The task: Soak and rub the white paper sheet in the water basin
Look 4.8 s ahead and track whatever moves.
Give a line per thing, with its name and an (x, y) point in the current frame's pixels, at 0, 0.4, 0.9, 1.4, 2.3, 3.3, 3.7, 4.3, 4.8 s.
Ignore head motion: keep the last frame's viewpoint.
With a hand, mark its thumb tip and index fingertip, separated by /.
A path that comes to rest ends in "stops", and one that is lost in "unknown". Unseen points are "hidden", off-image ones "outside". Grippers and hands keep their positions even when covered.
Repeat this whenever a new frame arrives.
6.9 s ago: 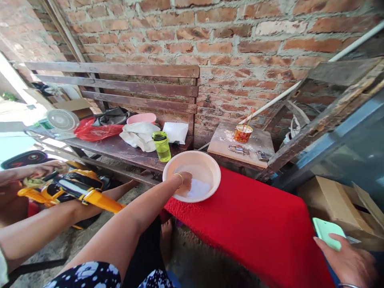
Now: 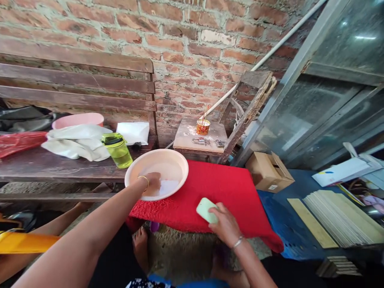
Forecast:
mint green scrubbing brush: (209, 211) (279, 224) (280, 221) (268, 211) (265, 210) (188, 196) (218, 199) (206, 212) (221, 218)
white paper sheet: (166, 188) (168, 187) (166, 186) (163, 178) stops
left hand: (162, 186)/(160, 184) (160, 190)/(158, 184) (160, 190)/(157, 183) (169, 188)/(168, 186) (163, 192)/(166, 191) (157, 184)/(154, 187) (163, 184)/(163, 185) (159, 179)/(161, 181) (159, 180)/(160, 181)
right hand: (213, 224)/(207, 214) (274, 224)/(276, 221) (274, 216)/(275, 218) (263, 209)/(264, 209) (260, 209)/(263, 208) (182, 198)/(188, 198) (216, 203)/(219, 200) (208, 224)/(206, 215) (223, 232)/(223, 222)

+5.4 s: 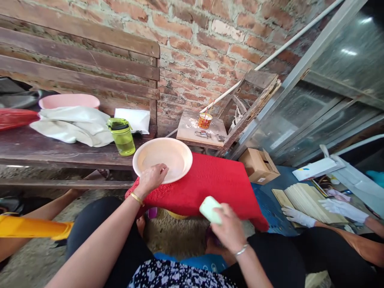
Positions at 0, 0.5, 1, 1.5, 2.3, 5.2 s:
mint green scrubbing brush: (212, 210) (256, 223) (194, 182) (255, 188) (222, 184) (250, 170)
right hand: (217, 223)/(214, 213) (260, 232)/(256, 220) (195, 189)/(194, 183) (252, 191)/(252, 189) (223, 190)/(223, 183) (245, 170)/(248, 170)

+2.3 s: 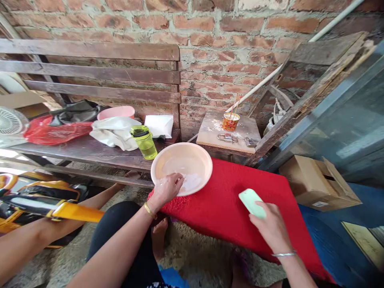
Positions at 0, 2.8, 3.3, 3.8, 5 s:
mint green scrubbing brush: (253, 204) (301, 188) (216, 177) hidden (234, 202)
right hand: (254, 213)/(254, 202) (291, 188)/(296, 188) (215, 183)/(216, 178) unknown

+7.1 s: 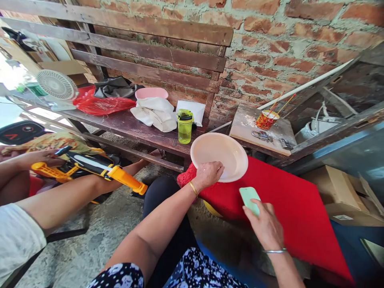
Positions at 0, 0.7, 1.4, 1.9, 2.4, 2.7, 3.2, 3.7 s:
mint green scrubbing brush: (251, 202) (231, 198) (246, 212) (239, 216) (345, 277) (252, 222) (255, 206) (298, 221)
right hand: (246, 207)/(249, 201) (231, 207)/(233, 199) (248, 223)/(248, 215) (243, 229)/(242, 219) (327, 270)/(327, 264) (260, 235)/(258, 223) (255, 216)/(256, 208) (289, 218)/(295, 218)

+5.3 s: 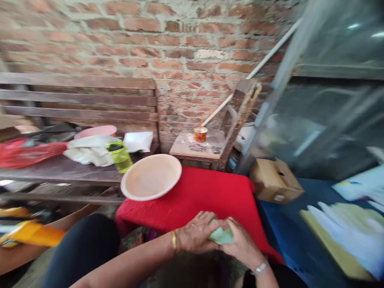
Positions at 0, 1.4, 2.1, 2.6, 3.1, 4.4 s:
mint green scrubbing brush: (221, 234) (219, 211) (204, 195) (218, 190) (260, 199) (237, 180)
left hand: (219, 249)/(226, 223) (190, 209)/(191, 193) (185, 210)/(187, 197) stops

